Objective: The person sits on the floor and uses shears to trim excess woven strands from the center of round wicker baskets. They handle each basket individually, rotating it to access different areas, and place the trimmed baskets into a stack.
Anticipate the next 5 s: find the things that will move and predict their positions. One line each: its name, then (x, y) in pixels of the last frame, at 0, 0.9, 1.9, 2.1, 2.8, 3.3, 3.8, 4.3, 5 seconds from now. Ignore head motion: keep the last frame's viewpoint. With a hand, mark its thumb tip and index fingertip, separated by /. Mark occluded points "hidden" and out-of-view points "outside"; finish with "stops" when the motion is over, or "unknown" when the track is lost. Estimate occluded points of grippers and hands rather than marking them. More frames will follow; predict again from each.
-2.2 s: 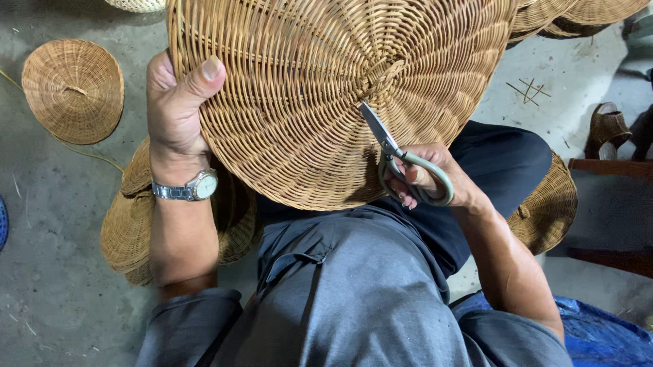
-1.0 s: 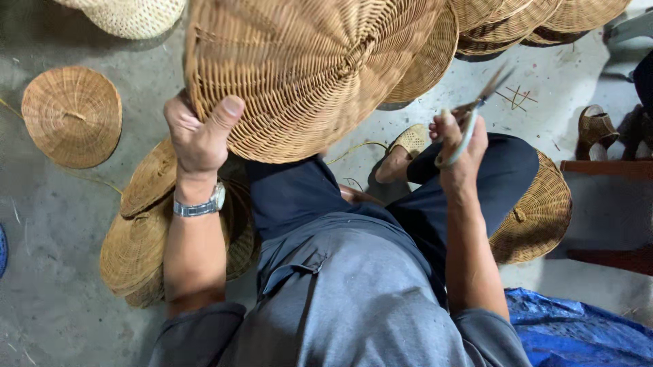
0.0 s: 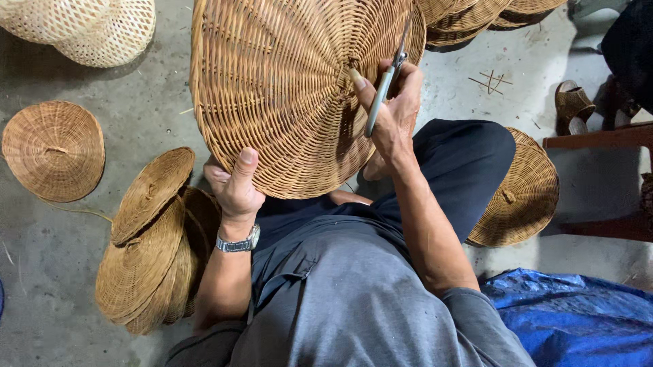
grey-handled metal shears: (397, 61) (392, 69) (455, 100) (465, 102) (463, 97) (446, 120) (425, 123) (419, 128) (449, 56)
round wicker lid: (311, 76) (316, 77) (315, 62) (324, 61) (273, 55) (94, 229) (142, 209) (149, 201) (149, 201)
left hand: (249, 152)/(251, 135) (249, 149)/(249, 129) (219, 116)/(228, 94) (220, 115)/(230, 92) (185, 108)/(181, 87) (52, 258)/(52, 246) (139, 229)/(145, 226) (152, 236)/(147, 237) (273, 79)/(263, 57)
right hand: (355, 78)/(387, 65) (357, 79)/(384, 73) (427, 116)/(427, 110) (434, 114)/(435, 96) (443, 98)/(442, 99) (427, 117)/(425, 127) (407, 127)/(406, 129) (402, 131)/(403, 137) (429, 66)/(436, 74)

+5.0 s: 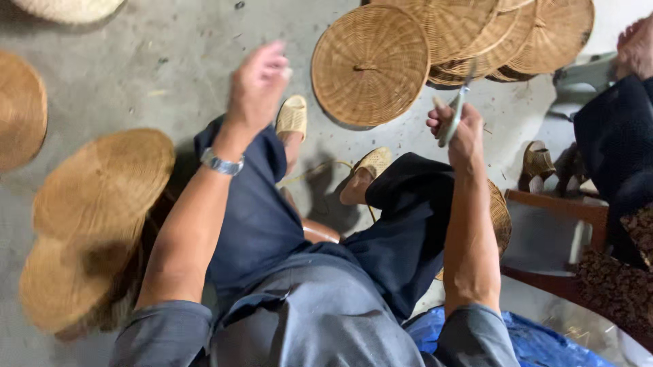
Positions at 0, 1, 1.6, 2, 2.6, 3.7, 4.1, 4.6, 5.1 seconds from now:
grey-handled metal shears: (461, 95) (407, 105) (443, 96) (457, 144) (502, 129) (453, 140) (437, 148) stops
round wicker lid with reddish center stain: (369, 66) (359, 73) (373, 65) (374, 57) (370, 98) (353, 80) (330, 91) (326, 104) (339, 92)
left hand: (284, 75)/(277, 49) (363, 116)/(368, 90) (295, 45)/(261, 16) (290, 105)/(297, 87) (260, 113)/(271, 87) (266, 139)/(282, 112) (236, 141)/(254, 116) (226, 138)/(253, 115) (253, 135)/(271, 116)
right hand: (441, 99)/(444, 108) (392, 97)/(402, 108) (419, 99)/(420, 91) (434, 150)/(435, 131) (477, 143)/(470, 127) (433, 142)/(430, 125) (416, 154)/(409, 137) (414, 151)/(406, 137) (419, 148)/(412, 133)

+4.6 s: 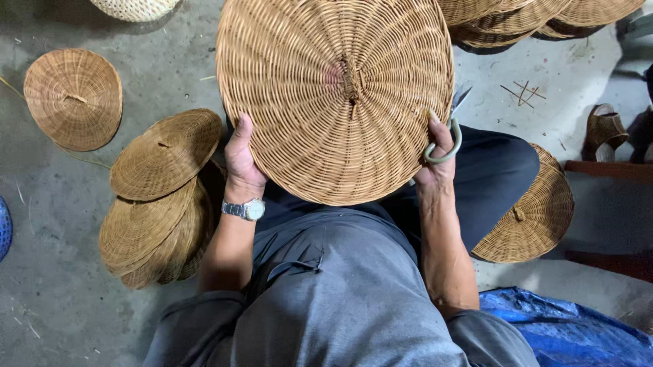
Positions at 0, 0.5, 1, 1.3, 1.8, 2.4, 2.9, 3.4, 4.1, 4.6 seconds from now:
grey-handled metal shears: (452, 117) (456, 120) (438, 126) (463, 130) (406, 73) (408, 86) (424, 89) (418, 88) (423, 89) (439, 66)
round wicker lid with reddish center stain: (339, 82) (352, 67) (342, 68) (341, 66) (346, 89) (349, 95) (354, 93) (368, 94) (372, 102) (366, 79)
left hand: (241, 118)/(267, 96) (267, 114)/(285, 96) (259, 121)/(288, 91) (264, 118)/(287, 87) (292, 151)/(309, 117) (305, 171)/(318, 135) (265, 127)/(287, 111) (272, 112)/(291, 105) (282, 93)/(297, 91) (302, 140)/(314, 119)
right hand: (435, 120)/(425, 107) (439, 117)/(431, 103) (423, 124)/(414, 111) (442, 121)/(445, 125) (376, 92)/(402, 90) (379, 107)/(399, 102) (384, 110)/(401, 101) (381, 103)/(404, 102) (392, 104)/(412, 106) (401, 79)/(419, 85)

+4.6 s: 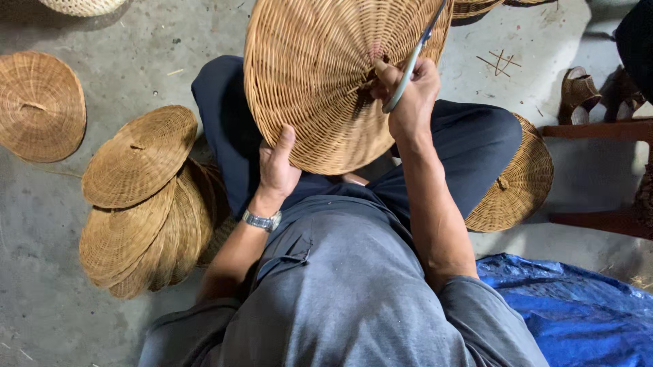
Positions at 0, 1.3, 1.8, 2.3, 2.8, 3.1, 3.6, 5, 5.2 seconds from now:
grey-handled metal shears: (420, 45) (370, 121) (371, 116) (368, 118) (381, 124) (387, 127) (391, 131) (376, 132) (379, 144)
round wicker lid with reddish center stain: (347, 63) (334, 55) (339, 55) (339, 56) (347, 55) (358, 59) (362, 62) (364, 61) (347, 57)
left hand: (284, 130)/(296, 108) (261, 106)/(275, 90) (264, 107)/(276, 95) (264, 112)/(276, 95) (262, 114)/(272, 100) (272, 97)/(273, 114) (283, 70)/(283, 95) (287, 57)/(298, 62) (270, 48)/(281, 58)
right hand: (382, 61)/(401, 66) (382, 140)/(364, 147) (389, 128)/(360, 145) (391, 135)/(359, 148) (413, 141)/(372, 156) (418, 138)/(387, 156) (417, 142)/(385, 161) (387, 146)/(374, 159) (394, 162)/(379, 168)

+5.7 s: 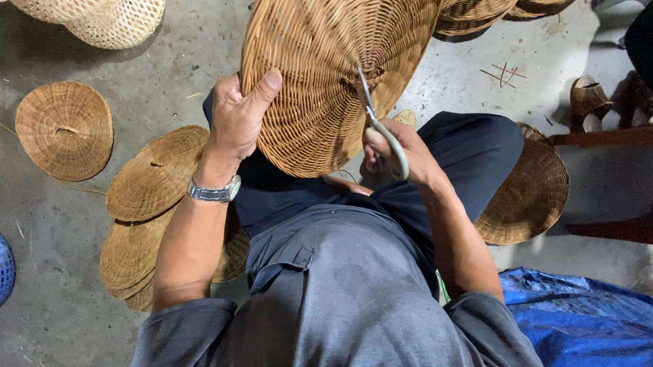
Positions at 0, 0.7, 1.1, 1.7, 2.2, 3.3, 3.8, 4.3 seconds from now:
grey-handled metal shears: (372, 118) (358, 144) (366, 115) (367, 109) (378, 105) (483, 81) (492, 74) (497, 71)
round wicker lid with reddish center stain: (342, 69) (324, 57) (331, 56) (338, 53) (325, 40) (318, 30) (347, 46) (353, 60)
left hand: (270, 79)/(280, 93) (255, 75)/(264, 82) (254, 75)/(266, 67) (262, 83)/(276, 79) (264, 113)/(271, 95) (214, 79)/(225, 57) (222, 77)/(228, 56) (321, 47)/(310, 17)
right hand: (367, 135)/(368, 149) (356, 164)/(366, 163) (385, 134)/(360, 146) (390, 121)/(353, 136) (414, 117)/(366, 136) (468, 95)/(450, 92) (468, 89)/(462, 70) (468, 93)/(458, 70)

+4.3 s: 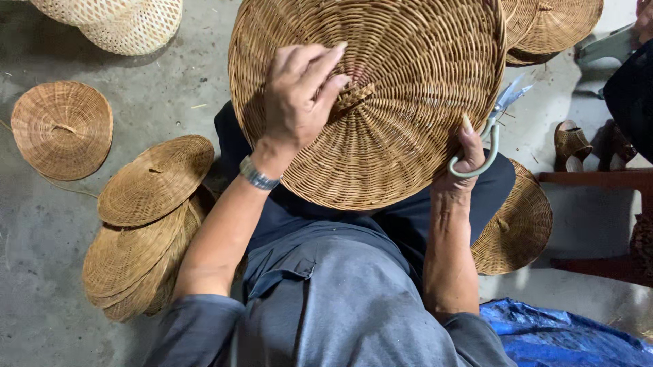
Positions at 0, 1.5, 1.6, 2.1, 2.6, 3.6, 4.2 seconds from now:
grey-handled metal shears: (495, 114) (495, 122) (494, 122) (485, 125) (500, 119) (500, 118) (503, 123)
round wicker lid with reddish center stain: (365, 92) (363, 97) (359, 95) (348, 97) (371, 95) (370, 99) (381, 99)
left hand: (343, 78)/(337, 51) (364, 90)/(372, 52) (363, 90)/(374, 53) (340, 77)/(364, 52) (341, 90)/(339, 64) (335, 87)/(347, 66) (266, 54)/(259, 40)
right hand: (468, 131)/(460, 110) (472, 137)/(465, 121) (470, 138)/(462, 122) (464, 137)/(458, 126) (480, 135)/(471, 114) (477, 136)/(466, 113) (483, 138)/(476, 119)

